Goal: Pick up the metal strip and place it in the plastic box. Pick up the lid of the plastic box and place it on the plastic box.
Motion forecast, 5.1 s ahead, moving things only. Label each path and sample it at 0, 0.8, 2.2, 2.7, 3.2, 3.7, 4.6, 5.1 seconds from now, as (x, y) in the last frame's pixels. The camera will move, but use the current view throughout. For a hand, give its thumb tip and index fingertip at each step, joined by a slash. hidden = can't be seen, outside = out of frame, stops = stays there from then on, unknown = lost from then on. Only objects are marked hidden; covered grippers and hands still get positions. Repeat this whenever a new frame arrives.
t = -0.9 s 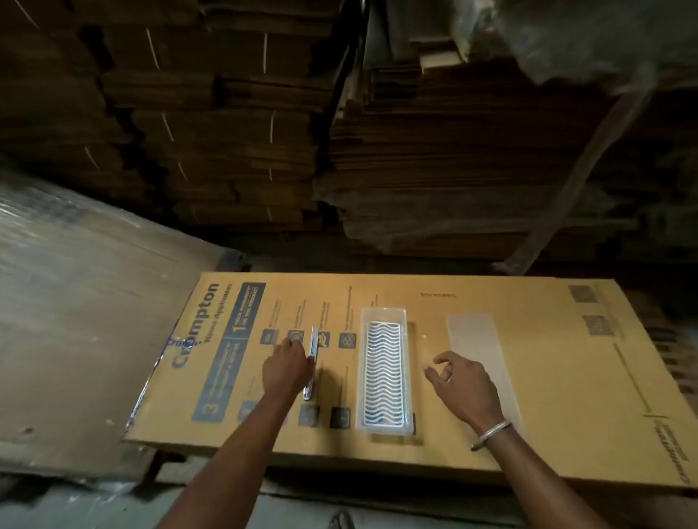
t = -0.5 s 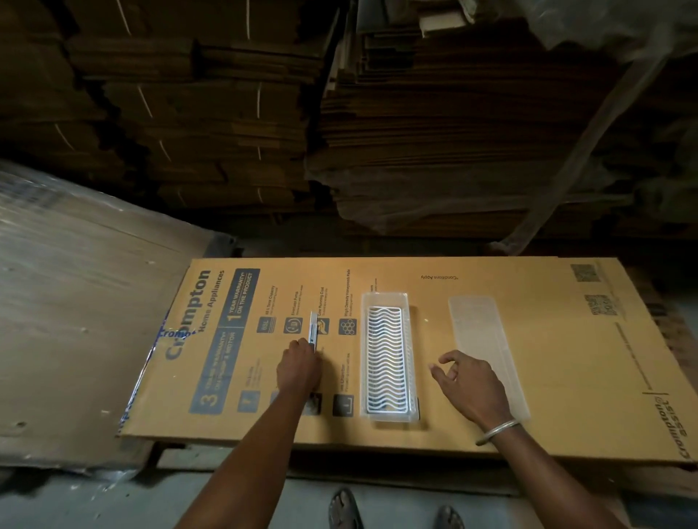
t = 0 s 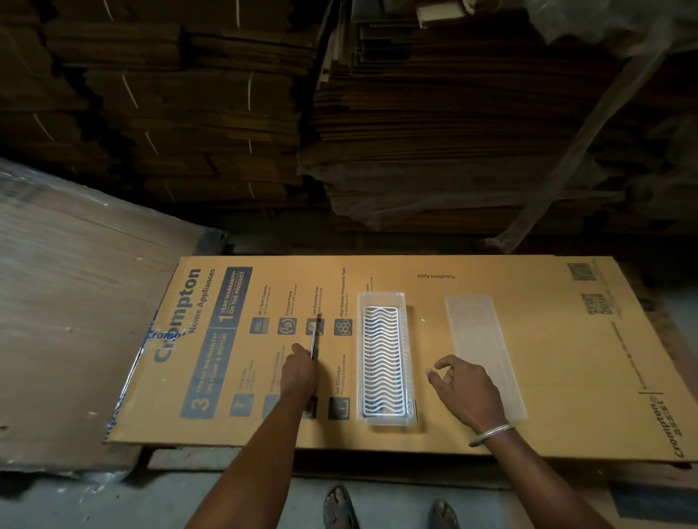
metal strip: (315, 345) (330, 311) (384, 348) (385, 350) (385, 333) (386, 333) (387, 362) (387, 362)
translucent plastic lid: (484, 351) (484, 351) (484, 351) (484, 351) (484, 351) (484, 351) (481, 352) (441, 338)
left hand: (307, 361)/(304, 359) (327, 324)/(341, 336) (382, 345)/(387, 353) (380, 349)/(378, 347) (376, 343)/(381, 343) (374, 344)/(381, 342) (360, 365)/(356, 357) (357, 368)/(357, 365)
right hand: (430, 368)/(436, 366) (434, 366)/(440, 366) (458, 375)/(460, 379) (467, 381)/(467, 388) (471, 380)/(473, 389) (470, 377)/(475, 385) (459, 392)/(507, 364) (416, 380)/(455, 343)

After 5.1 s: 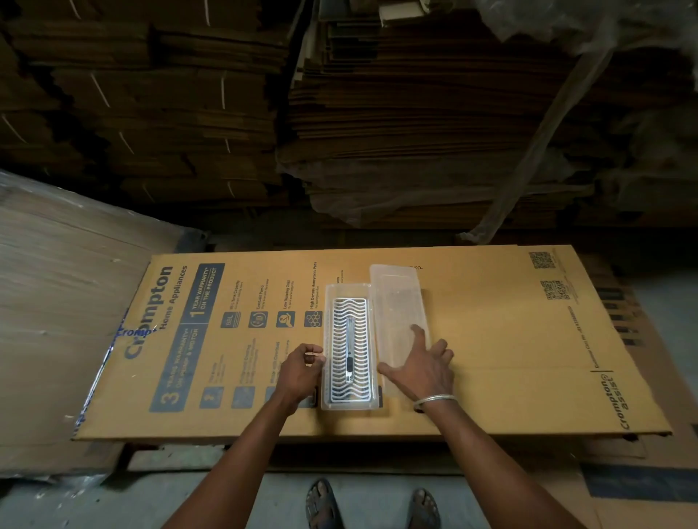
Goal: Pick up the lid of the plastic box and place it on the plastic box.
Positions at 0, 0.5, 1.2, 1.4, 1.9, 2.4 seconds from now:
translucent plastic lid: (400, 325) (351, 345) stops
left hand: (321, 357)/(322, 354) (313, 391)/(325, 358) (331, 386)/(320, 347) (334, 360)/(328, 307) (334, 354)/(336, 287) (342, 339)/(334, 282)
right hand: (376, 365)/(415, 330) (322, 383)/(362, 341) (375, 352)/(368, 336) (370, 344)/(366, 309) (372, 343)/(361, 289) (364, 337)/(361, 285)

